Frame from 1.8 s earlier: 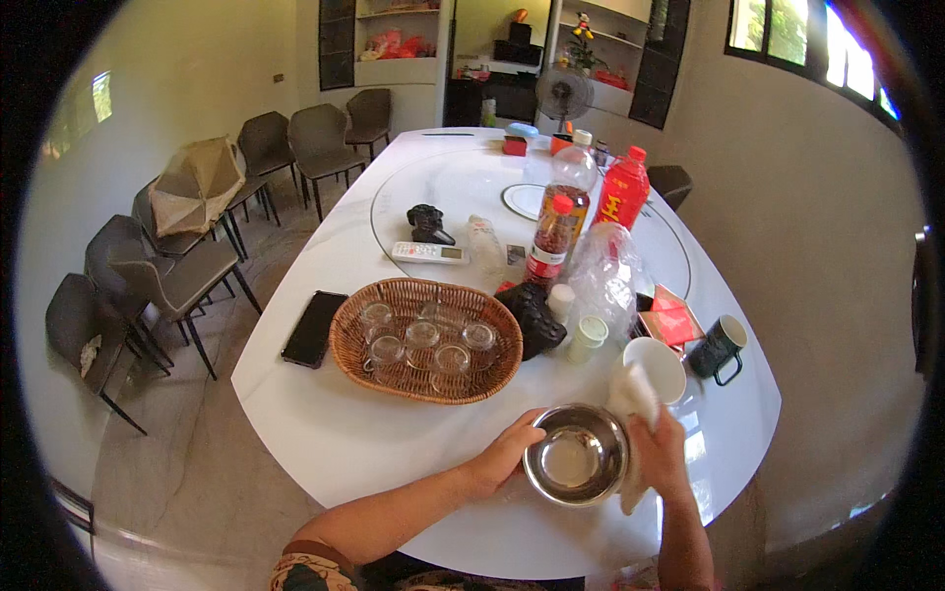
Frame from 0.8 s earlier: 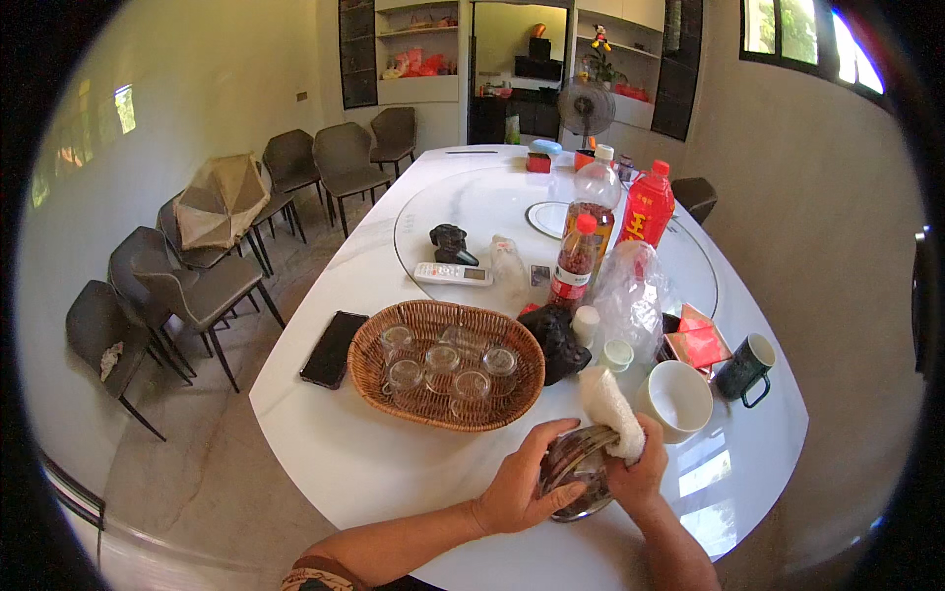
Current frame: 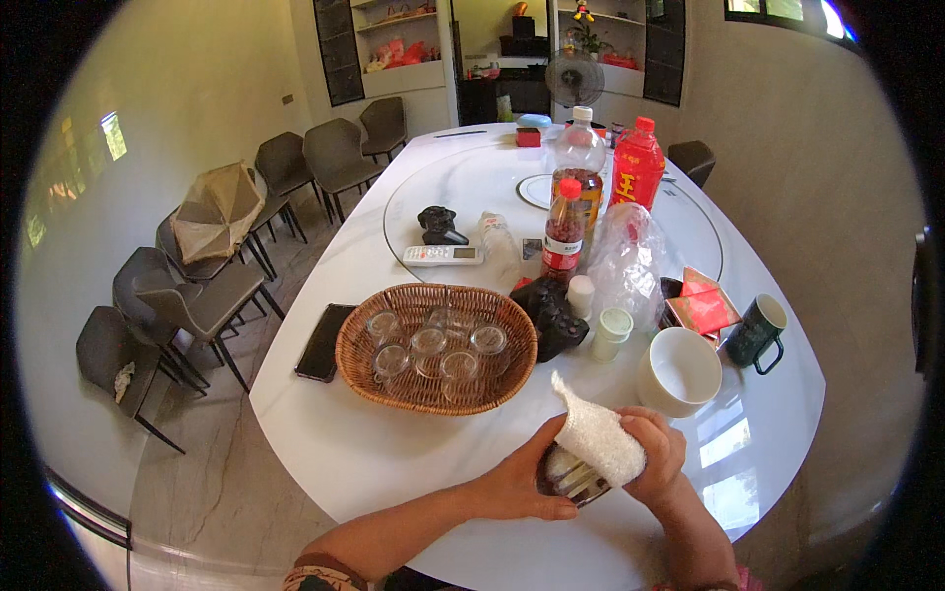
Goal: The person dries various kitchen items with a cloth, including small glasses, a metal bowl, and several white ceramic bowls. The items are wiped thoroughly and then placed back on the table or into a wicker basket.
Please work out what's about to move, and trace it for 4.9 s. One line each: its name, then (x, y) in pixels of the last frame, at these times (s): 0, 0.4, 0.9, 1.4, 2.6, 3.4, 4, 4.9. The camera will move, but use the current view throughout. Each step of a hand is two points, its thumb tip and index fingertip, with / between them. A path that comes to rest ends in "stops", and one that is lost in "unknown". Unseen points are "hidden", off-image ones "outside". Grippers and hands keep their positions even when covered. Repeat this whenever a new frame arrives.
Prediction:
stainless steel bowl stack: (573, 473) (581, 451) (574, 439) (574, 439) (603, 471) (569, 434) (568, 428) (637, 429)
white drying cloth: (596, 437) (595, 367) (642, 413) hidden (617, 406) (688, 448) (657, 418) (707, 447)
white ceramic bowl: (684, 368) (684, 368) (684, 368) (684, 368) (684, 368) (684, 368) (682, 365) (701, 347)
left hand: (580, 510)/(571, 417) (581, 514)/(562, 414) (584, 490)/(556, 395) (582, 487)/(555, 399) (563, 541)/(569, 412) (500, 403)/(530, 401) (514, 407)/(528, 395) (556, 453)/(544, 400)
right hand: (602, 444)/(622, 422) (576, 451)/(568, 421) (595, 448)/(585, 430) (568, 477)/(566, 453) (613, 444)/(622, 423) (673, 454)/(685, 431) (665, 411)/(671, 403) (696, 411)/(705, 400)

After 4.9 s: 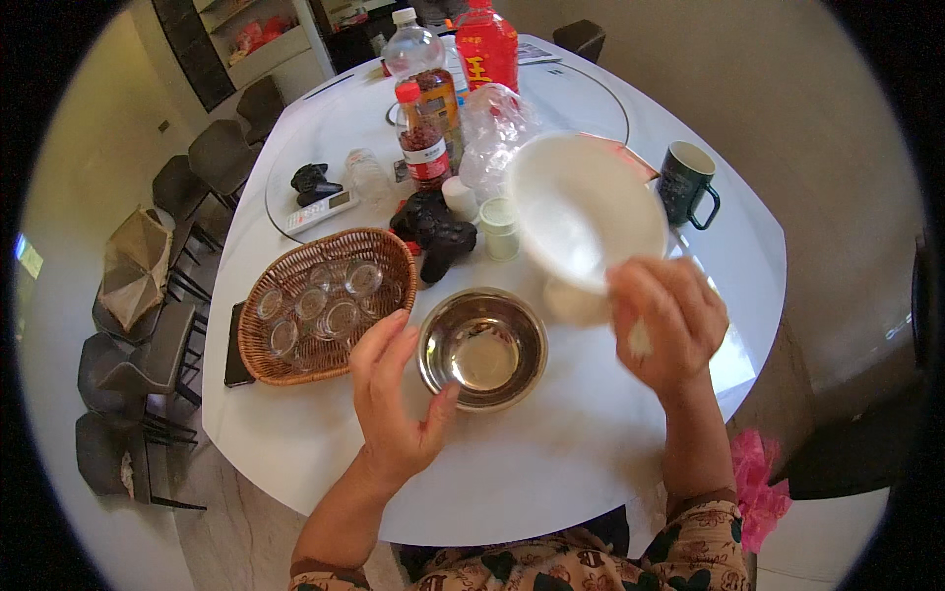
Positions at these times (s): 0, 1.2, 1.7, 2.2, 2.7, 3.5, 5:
white drying cloth: (638, 337) (584, 333) (507, 418) (661, 234) (630, 378) (623, 356) (498, 409)
white ceramic bowl: (585, 211) (522, 416) (428, 322) (476, 329) (473, 320) stops
white ceramic bowl: hidden (591, 245) (591, 245) (591, 245) (591, 245) (593, 240) (493, 438)
left hand: (459, 384)/(414, 330) (493, 449)/(509, 441) (442, 395)/(455, 376) (469, 398)/(485, 378) (497, 416)/(498, 388) (494, 410)/(492, 389) (501, 480)/(524, 461)
right hand: (610, 293)/(615, 278) (543, 355)/(514, 341) (526, 365)/(504, 334) (679, 252)/(679, 223) (589, 282)/(599, 284) (605, 263)/(611, 263) (488, 487)/(474, 448)

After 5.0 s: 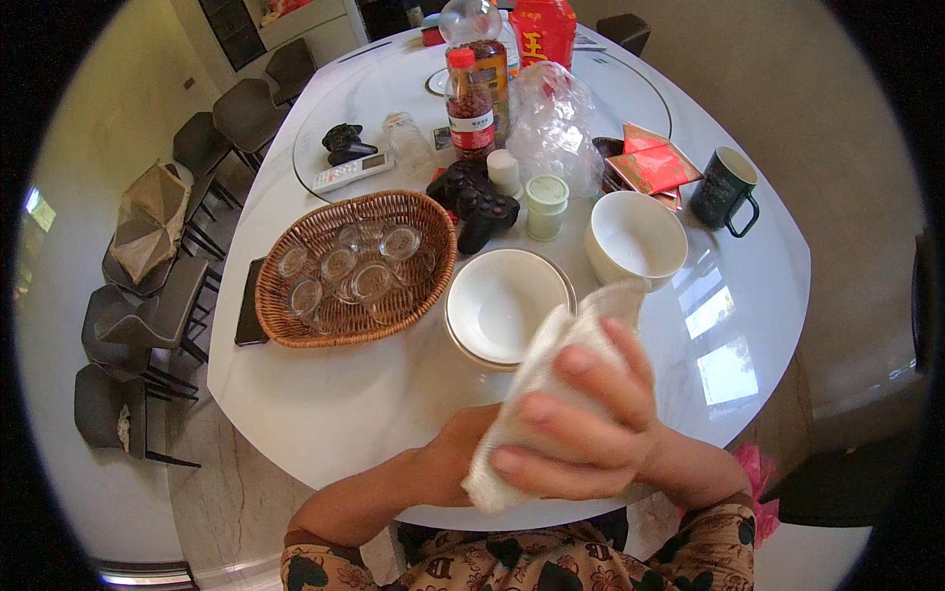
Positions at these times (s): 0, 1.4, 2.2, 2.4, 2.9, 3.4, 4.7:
white drying cloth: (546, 392) (539, 424) (622, 405) (511, 488) (538, 449) (554, 336) (543, 454)
white ceramic bowl: (539, 421) (508, 411) (516, 360) (507, 367) (511, 416) (496, 402) (458, 351)
left hand: (526, 466)/(553, 447) (504, 475)/(517, 397) (500, 395)/(449, 297) (504, 429)/(458, 300) (505, 440)/(529, 346) (466, 420)/(500, 318) (446, 412)/(395, 289)
right hand: (524, 472)/(524, 431) (549, 429)/(530, 377) (589, 392)/(596, 342) (523, 474)/(491, 426) (510, 435)/(503, 380) (521, 445)/(491, 419) (549, 437)/(545, 403)

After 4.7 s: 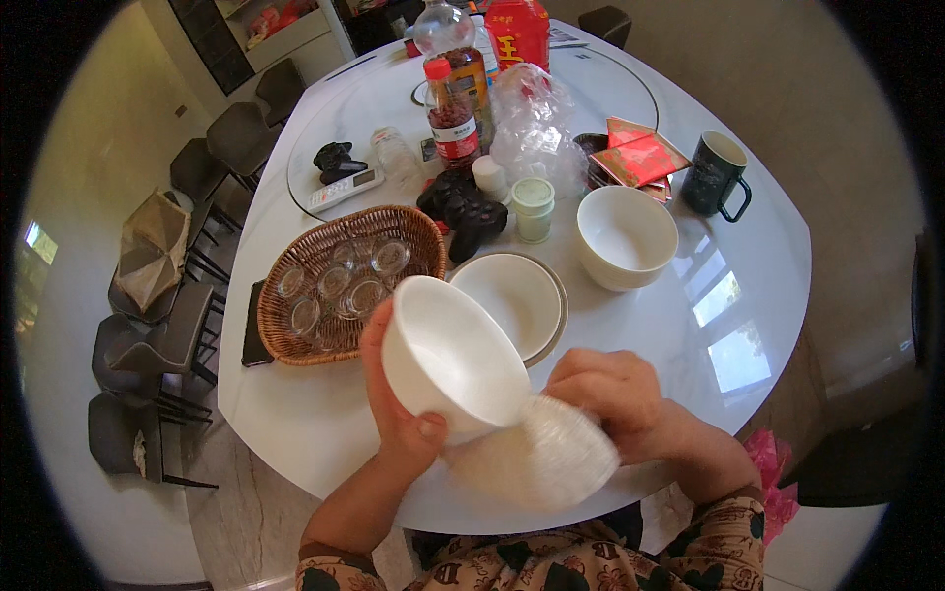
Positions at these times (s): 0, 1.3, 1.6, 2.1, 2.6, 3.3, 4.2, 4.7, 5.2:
white drying cloth: (539, 458) (647, 323) (634, 336) (642, 338) (644, 346) (639, 363) (634, 353) (654, 401) (528, 354)
white ceramic bowl: (452, 359) (502, 308) stops
white ceramic bowl: (626, 232) (626, 232) (626, 232) (630, 226) (630, 226) (628, 231) (600, 243) (502, 358) (515, 398)
left hand: (438, 420)/(389, 301) (505, 387)/(493, 364) (507, 393)/(503, 373) (508, 395)/(506, 376) (508, 391)/(508, 378) (508, 394)/(510, 386) (507, 396)/(481, 357) (444, 400)/(467, 382) (482, 390)/(507, 363)
right hand: (545, 441)/(538, 407) (638, 278)/(648, 258) (626, 282)/(627, 266) (644, 272)/(637, 255) (654, 272)/(636, 249) (631, 286)/(640, 292) (640, 294)/(655, 284) (717, 255)/(698, 228) (551, 402)/(520, 350)

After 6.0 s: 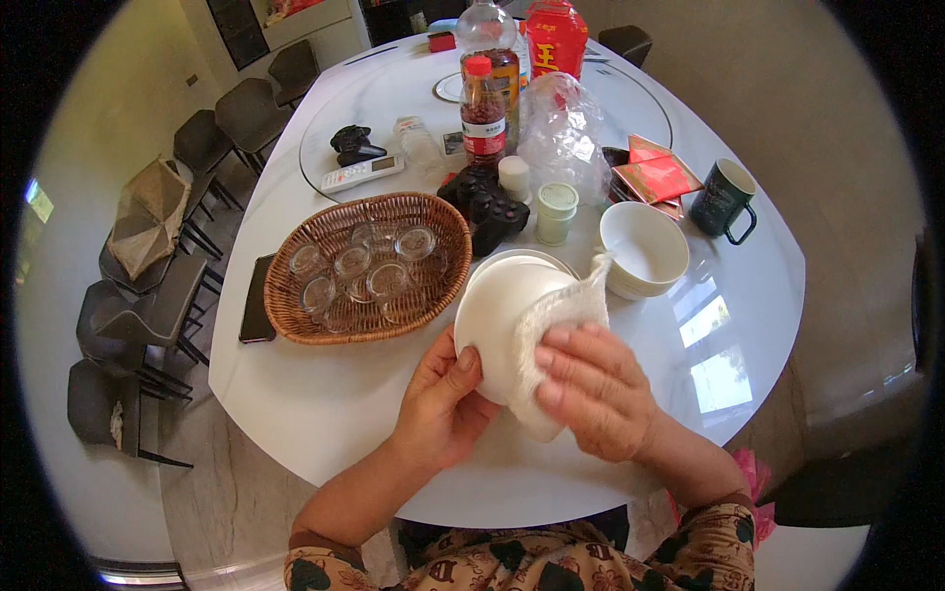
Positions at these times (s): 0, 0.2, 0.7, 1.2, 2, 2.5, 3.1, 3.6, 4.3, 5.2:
white drying cloth: (554, 332) (601, 305) (584, 357) (657, 415) (520, 392) (563, 424) (552, 408) (572, 469) stops
white ceramic bowl: (509, 328) (520, 321) (580, 405) (586, 354) (551, 445) (534, 423) (494, 359) (480, 329) (517, 278) (517, 278)
white ceramic bowl: (644, 245) (644, 245) (644, 245) (644, 245) (644, 245) (644, 245) (644, 245) (644, 245) (644, 245) (644, 359)
left hand: (466, 352)/(483, 308) (477, 358)/(488, 313) (547, 449)/(561, 418) (531, 413)/(511, 335) (540, 457)/(564, 371) (550, 482)/(551, 346) (540, 450)/(459, 306) (461, 380)/(446, 301) (503, 374)/(488, 337) (539, 400)/(512, 336)
right hand: (559, 392)/(545, 367) (623, 318)/(628, 272) (603, 374)/(574, 312) (679, 290)/(629, 287) (564, 473)/(549, 367) (549, 474)/(523, 429) (581, 477)/(551, 444) (559, 402)/(568, 363) (628, 273)/(636, 256) (700, 305)/(688, 316)

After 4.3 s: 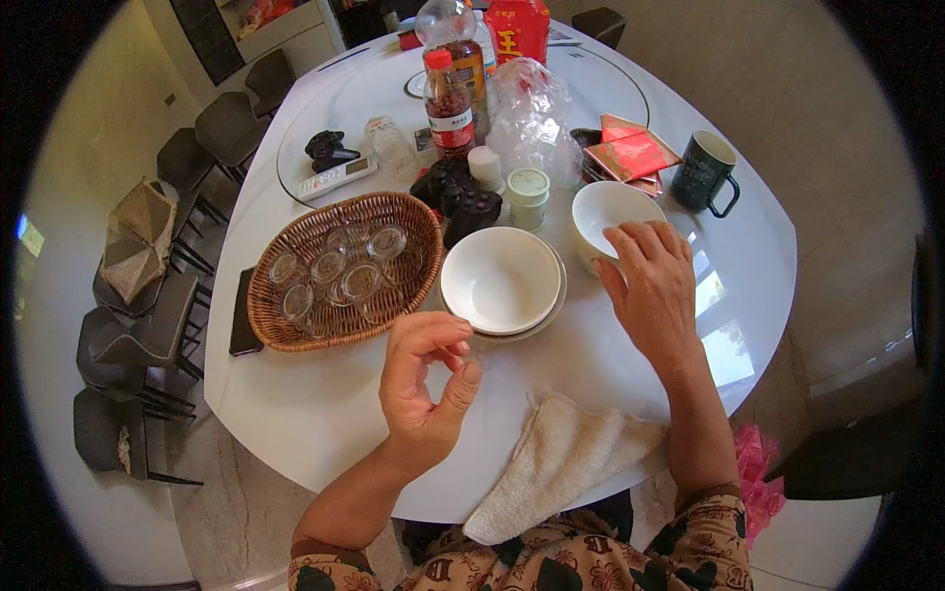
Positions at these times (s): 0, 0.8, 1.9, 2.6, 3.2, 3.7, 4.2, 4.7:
white drying cloth: (561, 461) (561, 461) (627, 433) (460, 385) (596, 361) (565, 345) (638, 364) (653, 291)
white ceramic bowl: (614, 222) (624, 345) (493, 369) (480, 393) (491, 395) (470, 414) (564, 318) (548, 353)
left hand: (479, 368)/(460, 331) (515, 393)/(482, 329) (453, 321)/(504, 324) (461, 337)/(502, 331) (458, 328)/(512, 348) (444, 331)/(488, 353) (492, 364)/(474, 285) (534, 425)/(498, 274)
right hand: (609, 255)/(616, 237) (684, 284)/(672, 296) (548, 442)/(561, 404) (498, 380)/(476, 326) (603, 302)/(602, 273) (581, 310)/(544, 277) (673, 344)/(664, 298) (628, 357)/(662, 285)

